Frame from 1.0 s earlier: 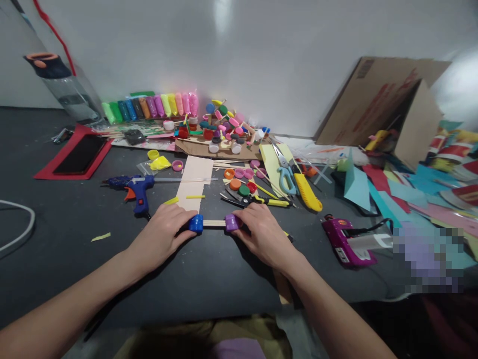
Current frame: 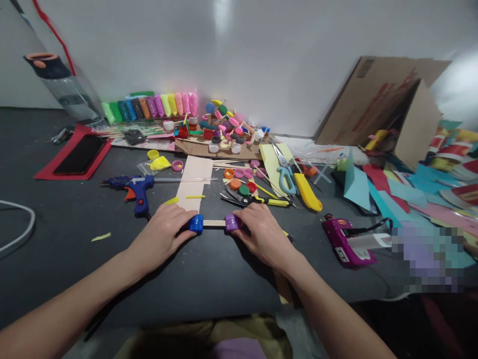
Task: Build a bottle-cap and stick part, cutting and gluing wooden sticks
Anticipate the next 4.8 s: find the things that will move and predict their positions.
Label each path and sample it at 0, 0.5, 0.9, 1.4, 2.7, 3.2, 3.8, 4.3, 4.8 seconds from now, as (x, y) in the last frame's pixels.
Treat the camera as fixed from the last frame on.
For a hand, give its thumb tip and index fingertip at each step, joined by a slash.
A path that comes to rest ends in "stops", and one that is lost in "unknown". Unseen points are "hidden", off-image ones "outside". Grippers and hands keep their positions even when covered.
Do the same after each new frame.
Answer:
left hand: (197, 230)/(198, 218) (197, 230)/(199, 218) (197, 229)/(198, 218) (196, 229)/(198, 214) (181, 214)/(181, 222) (177, 212)/(183, 212) (219, 183)/(225, 176) unknown
right hand: (232, 227)/(231, 220) (232, 228)/(231, 219) (231, 228)/(230, 218) (232, 227)/(230, 213) (274, 198)/(268, 202) (265, 218)/(264, 219) (244, 188)/(244, 179) (255, 181)/(255, 186) (255, 181)/(254, 185)

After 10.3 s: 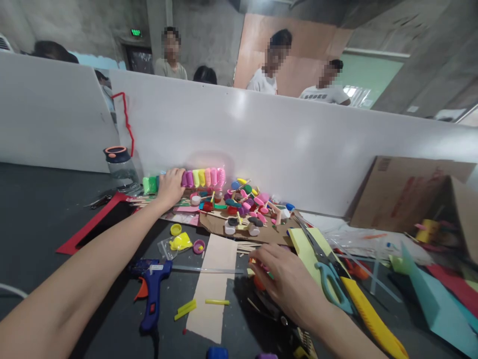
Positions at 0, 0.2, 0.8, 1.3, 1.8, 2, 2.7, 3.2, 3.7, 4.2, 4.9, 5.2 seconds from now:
stick assembly with blue and purple caps: (240, 356) (240, 356) (240, 356) (240, 356) (240, 356) (240, 356) (240, 356) (240, 356) (240, 356) outside outside outside
right hand: (255, 261)/(252, 266) (257, 270)/(256, 276) (279, 307)/(276, 311) (291, 309)/(284, 309) (291, 307)/(285, 309) (291, 307)/(284, 306) (293, 306)/(287, 306) (300, 299)/(294, 299) (287, 316)/(282, 312) outside outside outside/(267, 330)

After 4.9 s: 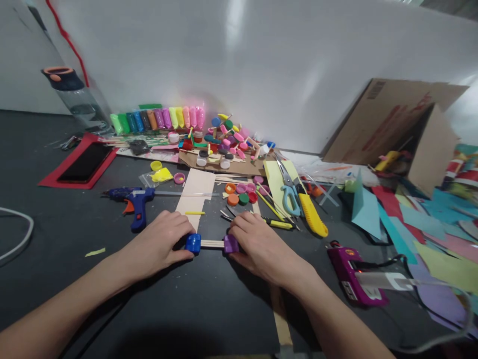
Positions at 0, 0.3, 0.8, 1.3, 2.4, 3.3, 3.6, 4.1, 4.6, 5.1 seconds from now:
short wooden stick piece: hidden hidden hidden hidden hidden (230, 231) (227, 240) (232, 235) (220, 241) (219, 236)
left hand: (197, 253)/(193, 242) (174, 220)/(172, 201) (129, 201)/(119, 212) (153, 205)/(145, 207) (220, 215)/(221, 217) (219, 227)/(218, 233) (225, 237)/(225, 244) (233, 233)/(236, 236) (221, 236)/(216, 244) (216, 229)/(217, 236)
right hand: (228, 253)/(232, 244) (229, 242)/(232, 222) (236, 222)/(234, 217) (235, 223)/(234, 219) (265, 244)/(266, 233) (242, 230)/(243, 222) (230, 238)/(229, 247) (234, 233)/(239, 257) (220, 244)/(220, 249) (226, 234)/(226, 242)

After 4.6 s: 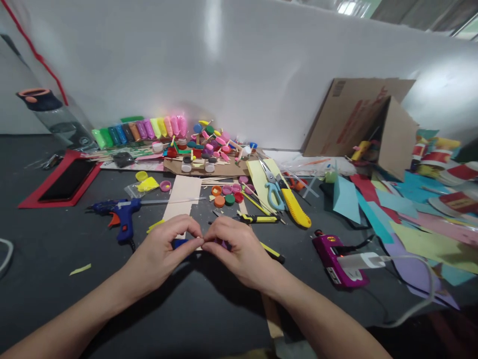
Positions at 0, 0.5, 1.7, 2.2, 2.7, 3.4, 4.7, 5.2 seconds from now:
short wooden stick piece: (202, 241) (202, 236) (180, 210) (180, 211) (179, 208) (178, 207) (179, 220) (178, 222)
short wooden stick piece: hidden hidden hidden hidden hidden (206, 181) (182, 219) (181, 222)
left hand: (202, 236)/(199, 244) (197, 229)/(199, 237) (182, 209)/(186, 212) (183, 208)/(186, 214) (183, 206)/(185, 211) (182, 205)/(185, 210) (184, 215)/(185, 225) (185, 217)/(185, 228)
right hand: (203, 244)/(203, 249) (208, 233)/(209, 242) unknown

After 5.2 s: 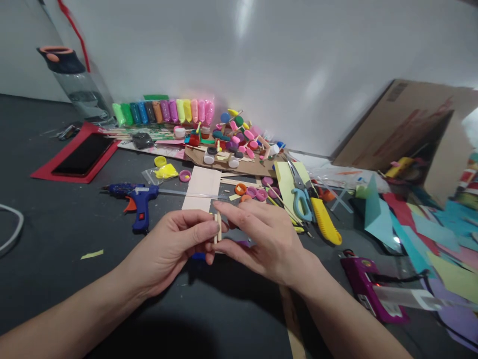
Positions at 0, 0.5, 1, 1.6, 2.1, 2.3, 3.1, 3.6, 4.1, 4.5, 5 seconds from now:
black and yellow cutting pliers: (272, 243) (272, 243) (272, 243) (272, 243) (272, 243) (272, 243) (272, 243) (272, 243) (265, 240) (264, 234) (280, 207)
short wooden stick piece: (216, 227) (217, 230) (216, 229) (216, 230) (217, 233) (217, 235) (226, 237) (217, 218) stops
short wooden stick piece: (220, 227) (221, 230) (219, 231) (220, 230) (219, 234) (220, 236) (227, 238) (221, 219) (219, 218) stops
left hand: (227, 223)/(223, 235) (226, 222)/(223, 237) (222, 221)/(221, 235) (224, 223)/(221, 238) (226, 229)/(217, 244) (226, 232)/(217, 247) (229, 241)/(231, 250) (224, 221)/(222, 229) (221, 218)/(219, 226) (221, 219)/(217, 224) (218, 218)/(220, 227)
right hand: (214, 245)/(211, 208) (212, 246)/(217, 210) (214, 239)/(219, 217) (214, 242)/(217, 214) (214, 249)/(217, 220) (213, 252)/(217, 224) (226, 234)/(232, 243) (274, 191)/(266, 191) (279, 256)/(277, 256) (280, 251)/(279, 251) (283, 239)/(274, 225)

